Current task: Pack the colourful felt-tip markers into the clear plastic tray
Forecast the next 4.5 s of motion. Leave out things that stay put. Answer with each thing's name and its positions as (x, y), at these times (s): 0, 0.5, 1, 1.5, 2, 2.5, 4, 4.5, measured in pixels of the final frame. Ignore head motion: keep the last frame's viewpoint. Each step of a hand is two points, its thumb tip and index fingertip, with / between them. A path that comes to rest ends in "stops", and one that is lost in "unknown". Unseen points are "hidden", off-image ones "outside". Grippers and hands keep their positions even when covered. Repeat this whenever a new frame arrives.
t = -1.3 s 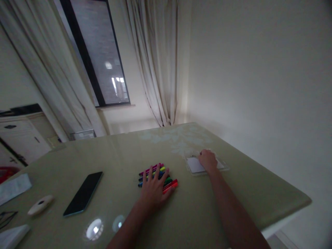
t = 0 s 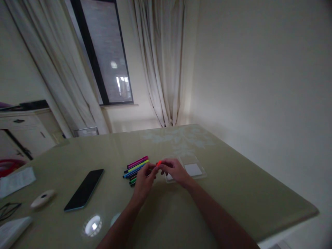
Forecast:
orange marker: (158, 165) (161, 163) (163, 163) (171, 163) (167, 170) stops
red marker: (152, 174) (148, 176) (141, 180) (141, 180) (141, 180) (140, 180) (169, 167) (167, 169)
left hand: (159, 166)/(158, 169) (162, 167)/(162, 168) (162, 168)/(164, 170) (168, 184)/(170, 174) (168, 184)/(172, 176) (160, 176)/(164, 174) (169, 187)/(174, 175) (165, 180)/(171, 175)
right hand: (159, 165)/(157, 167) (163, 160)/(162, 160) (165, 159)/(164, 157) (171, 159)/(169, 159) (168, 166)/(167, 165) (168, 165)/(167, 167) (170, 165)/(170, 164) (171, 168)/(170, 169)

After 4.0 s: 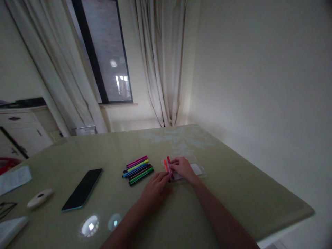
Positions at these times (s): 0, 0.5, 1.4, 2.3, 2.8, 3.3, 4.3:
bright green marker: (141, 176) (141, 176) (146, 173) (151, 165) (162, 163) (163, 163) (175, 166)
left hand: (168, 187)/(173, 175) (165, 180)/(170, 175) (144, 171)/(143, 173) (151, 166)/(151, 166) (158, 169)/(157, 167) (159, 168)/(158, 166) (166, 184)/(175, 176)
right hand: (170, 165)/(169, 164) (170, 168)/(169, 169) (164, 164)/(164, 166) (158, 168)/(157, 171) (161, 160)/(160, 163) (162, 160)/(158, 161) (172, 162)/(172, 165)

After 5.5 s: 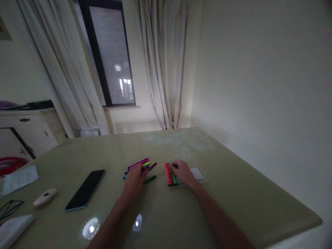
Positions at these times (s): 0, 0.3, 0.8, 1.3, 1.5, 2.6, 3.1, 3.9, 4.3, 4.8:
brown marker: (150, 168) (158, 169) (173, 161) (175, 172) stops
magenta marker: (138, 163) (138, 163) (138, 163) (138, 163) (138, 163) (138, 163) (139, 163) (167, 160) (180, 162) (177, 171)
left hand: (148, 171)/(147, 173) (159, 171)/(157, 170) (165, 181)/(167, 171) (172, 194)/(178, 181) (173, 196)/(179, 182) (130, 169)/(131, 167) (132, 166)/(133, 166) (164, 171)/(163, 170) (173, 191)/(178, 180) (169, 188)/(178, 179)
right hand: (168, 167)/(169, 171) (161, 166)/(159, 168) (174, 155)/(171, 156) (174, 168)/(174, 168) (175, 167)/(174, 167) (175, 165)/(175, 168) (175, 166)/(175, 168) (167, 160)/(166, 161) (178, 159)/(178, 160) (176, 169)/(177, 169)

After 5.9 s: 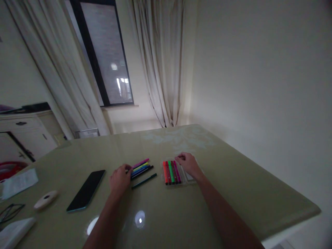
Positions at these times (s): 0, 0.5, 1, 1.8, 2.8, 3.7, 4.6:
clear plastic tray: (183, 172) (183, 172) (183, 172) (183, 172) (183, 172) (176, 171) (176, 172)
pinkish purple marker: (139, 164) (148, 155) (168, 159) (180, 170) hidden (173, 171) (173, 171)
dark green marker: (144, 181) (144, 181) (144, 181) (144, 181) (164, 174) (179, 168) (178, 175)
left hand: (131, 168)/(130, 169) (141, 161)/(142, 162) (164, 172)/(164, 170) (178, 192)/(182, 179) (159, 167)/(159, 166) (169, 186)/(170, 177) (143, 172)/(142, 173)
right hand: (176, 158)/(177, 160) (168, 160)/(168, 162) (168, 156)/(167, 156) (181, 168)/(182, 167) (162, 171)/(160, 170) (178, 165)/(177, 168) (174, 160)/(175, 163)

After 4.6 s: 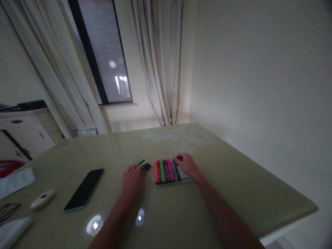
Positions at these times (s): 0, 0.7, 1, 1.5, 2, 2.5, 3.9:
black marker: (145, 169) (166, 166) (166, 165) (174, 161) (179, 168) stops
royal blue marker: (145, 167) (145, 167) (145, 167) (145, 167) (145, 167) (144, 167) (183, 164)
left hand: (142, 171)/(141, 172) (164, 172)/(164, 171) (165, 172)/(165, 171) (169, 178)/(170, 172) (180, 194)/(182, 178) (142, 170)/(142, 168) (172, 187)/(175, 176)
right hand: (174, 158)/(174, 162) (164, 158)/(163, 161) (164, 160)/(163, 161) (172, 156)/(170, 157) (178, 164)/(179, 164) (177, 159)/(178, 162) (181, 160)/(181, 161)

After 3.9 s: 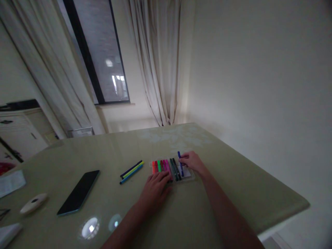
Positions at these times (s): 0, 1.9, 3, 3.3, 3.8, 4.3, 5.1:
royal blue marker: (181, 164) (176, 167) (177, 171) stops
light blue marker: (131, 174) (131, 174) (139, 172) (147, 172) (158, 173) (182, 165) (176, 169)
left hand: (170, 188)/(172, 176) (168, 186)/(171, 176) (136, 173)/(136, 173) (146, 163)/(146, 161) (156, 166)/(155, 164) (167, 186)/(171, 175) (138, 170)/(140, 168)
right hand: (179, 160)/(178, 161) (177, 166)/(178, 162) (176, 160)/(177, 161) (165, 161)/(166, 164) (156, 172)/(157, 171) (181, 162)/(182, 164) (175, 163)/(177, 167)

